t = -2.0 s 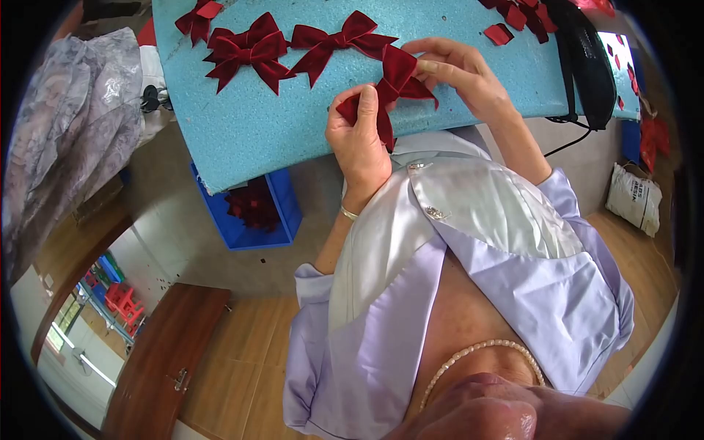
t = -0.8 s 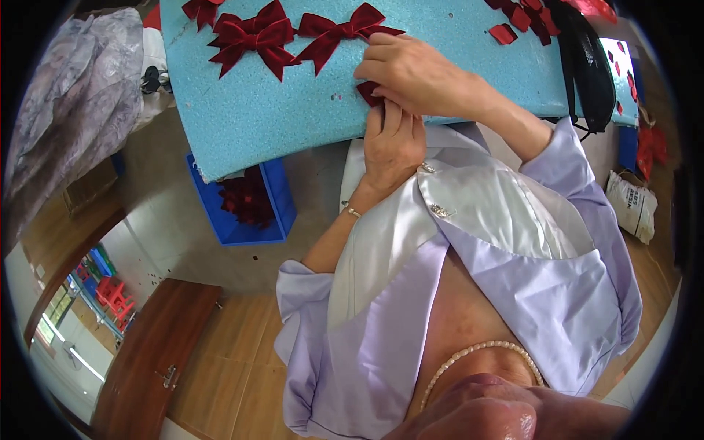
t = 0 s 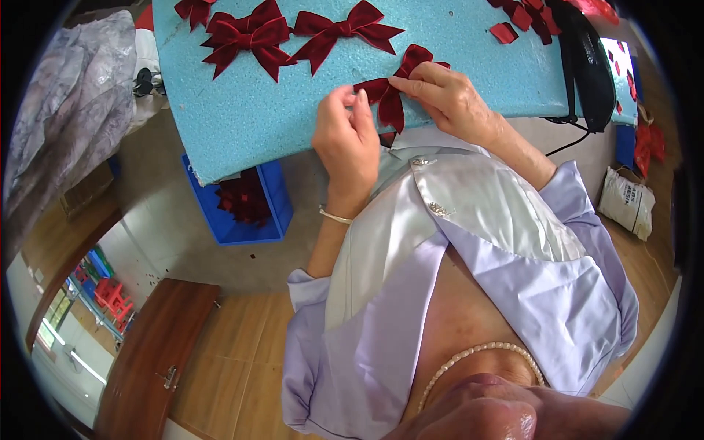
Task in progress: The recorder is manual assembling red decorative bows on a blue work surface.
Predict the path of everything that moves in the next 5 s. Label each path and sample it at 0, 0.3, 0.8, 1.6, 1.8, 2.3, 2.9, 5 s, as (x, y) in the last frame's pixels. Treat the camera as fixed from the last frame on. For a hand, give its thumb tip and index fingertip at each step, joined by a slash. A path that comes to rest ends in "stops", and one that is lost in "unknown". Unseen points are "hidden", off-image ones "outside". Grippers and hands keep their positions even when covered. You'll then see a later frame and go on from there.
red velvet bow: (393, 88) (389, 88) (390, 87) (389, 85) (388, 85) (393, 78) (383, 77) (387, 86)
left hand: (366, 99)/(354, 93) (376, 85)/(359, 74) (374, 82)/(367, 69) (370, 74)/(366, 69) (360, 73)/(358, 65) (414, 119)/(408, 88) (419, 121)/(414, 93) (376, 95)/(373, 69)
right hand: (420, 93)/(396, 80) (416, 95)/(394, 81) (418, 99)/(394, 83) (419, 99)/(391, 83) (418, 96)/(391, 80) (425, 75)/(410, 53) (368, 62)/(365, 54) unknown

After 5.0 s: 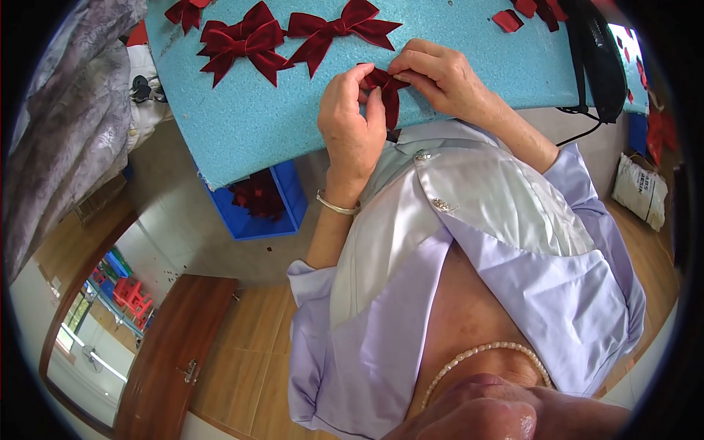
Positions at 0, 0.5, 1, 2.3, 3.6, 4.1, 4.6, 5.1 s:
red velvet bow: (387, 84) (388, 84) (387, 86) (382, 85) (387, 73) (399, 68) stops
left hand: (377, 93)/(370, 68) (378, 91)/(373, 68) (370, 87)/(371, 69) (367, 76)/(362, 75) (350, 66)/(341, 64) (424, 112)/(377, 57) (386, 109)/(366, 86) (379, 89)/(371, 77)

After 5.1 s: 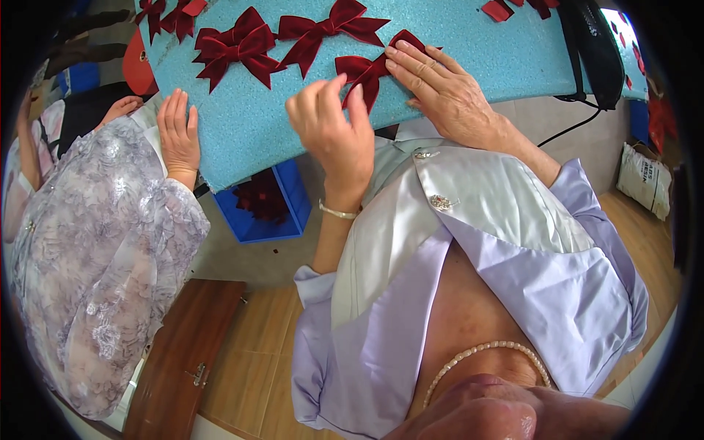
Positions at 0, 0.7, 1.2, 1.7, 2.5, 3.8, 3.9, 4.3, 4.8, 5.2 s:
red velvet bow: (377, 68) (379, 67) (376, 71) (359, 75) (378, 59) (343, 78) (341, 75) (338, 73) (347, 84) (348, 80)
left hand: (361, 92)/(351, 81) (364, 75)/(359, 76) (395, 105)/(389, 87) (397, 95)/(390, 86) (408, 105)/(382, 72) (365, 115)/(359, 105) (360, 108)/(363, 95) (339, 75)/(356, 76) (331, 77)/(336, 81) (332, 72)/(332, 72)
right hand: (417, 102)/(392, 64) (414, 104)/(390, 66) (396, 68)/(381, 58) (374, 74)/(369, 69) (415, 69)/(386, 52) (368, 81)/(357, 63) (363, 78)/(355, 62) (381, 71)/(362, 61) (372, 57)/(375, 59) (370, 62)/(363, 63)

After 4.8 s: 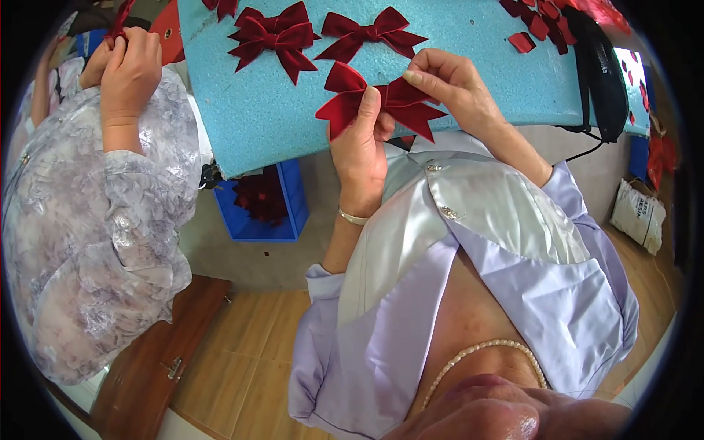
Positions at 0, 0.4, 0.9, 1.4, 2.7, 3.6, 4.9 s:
red velvet bow: (382, 99) (385, 95) (383, 96) (392, 101) (384, 91) (382, 93) (393, 85)
left hand: (368, 90)/(371, 95) (373, 84)/(371, 85) (370, 85)/(369, 85) (382, 90)/(377, 87) (384, 83)/(377, 72) (379, 79)/(377, 77) (391, 90)/(382, 81)
right hand: (409, 78)/(410, 82) (407, 82)/(400, 82) (414, 87)/(408, 70) (407, 77)/(409, 83) (432, 77)/(419, 51) (414, 90)/(407, 71) (433, 56)/(426, 50)

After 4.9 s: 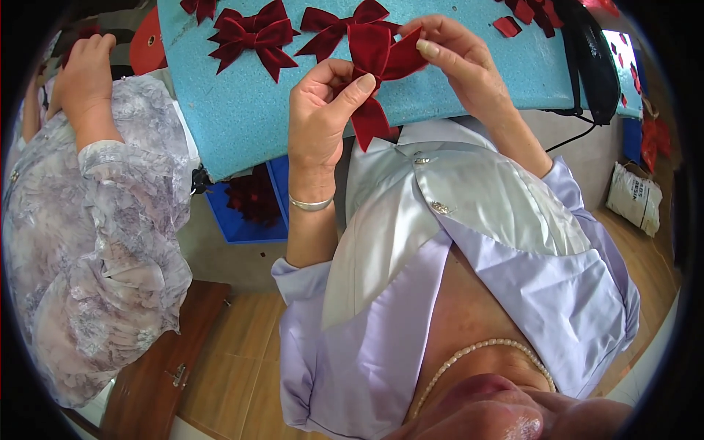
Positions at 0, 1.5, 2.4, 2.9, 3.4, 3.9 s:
red velvet bow: (374, 75) (385, 92) (381, 97) (389, 103) (382, 87) (378, 86)
left hand: (372, 80)/(363, 72) (365, 81)/(365, 84) (365, 85)/(366, 83) (403, 102)/(391, 91) (387, 98)/(360, 62) (361, 91)/(341, 66)
right hand: (415, 43)/(407, 38) (411, 77)/(391, 59) (402, 84)/(382, 68) (401, 75)/(386, 55) (404, 47)/(393, 63) (392, 73)/(391, 74)

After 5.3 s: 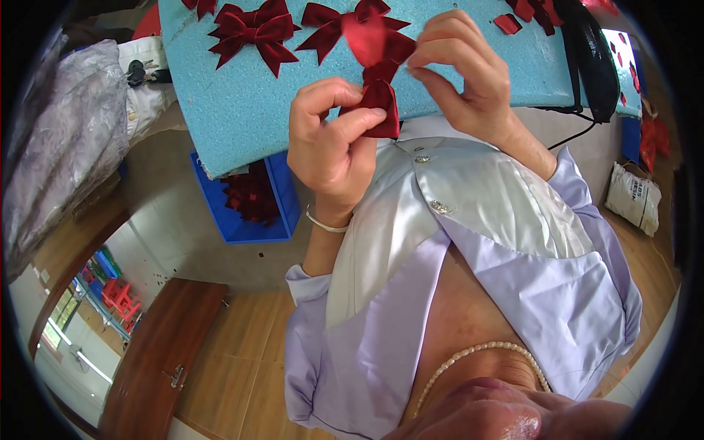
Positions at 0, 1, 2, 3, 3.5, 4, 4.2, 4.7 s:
red velvet bow: (378, 77) (377, 96) (376, 96) (388, 104) (390, 107) (392, 95) (389, 84) (391, 79)
left hand: (370, 119)/(377, 108) (378, 101)/(370, 90) (359, 103)/(357, 94) (374, 100)/(367, 91) (373, 97)/(366, 88) (365, 88)/(357, 90) (358, 85)/(345, 86) (409, 103)/(400, 81)
right hand: (414, 73)/(419, 59) (401, 102)/(393, 77) (396, 89)/(391, 78) (394, 80)/(384, 75) (400, 104)/(392, 87) (410, 104)/(411, 88) (404, 91)/(408, 81) (421, 55)/(412, 38)

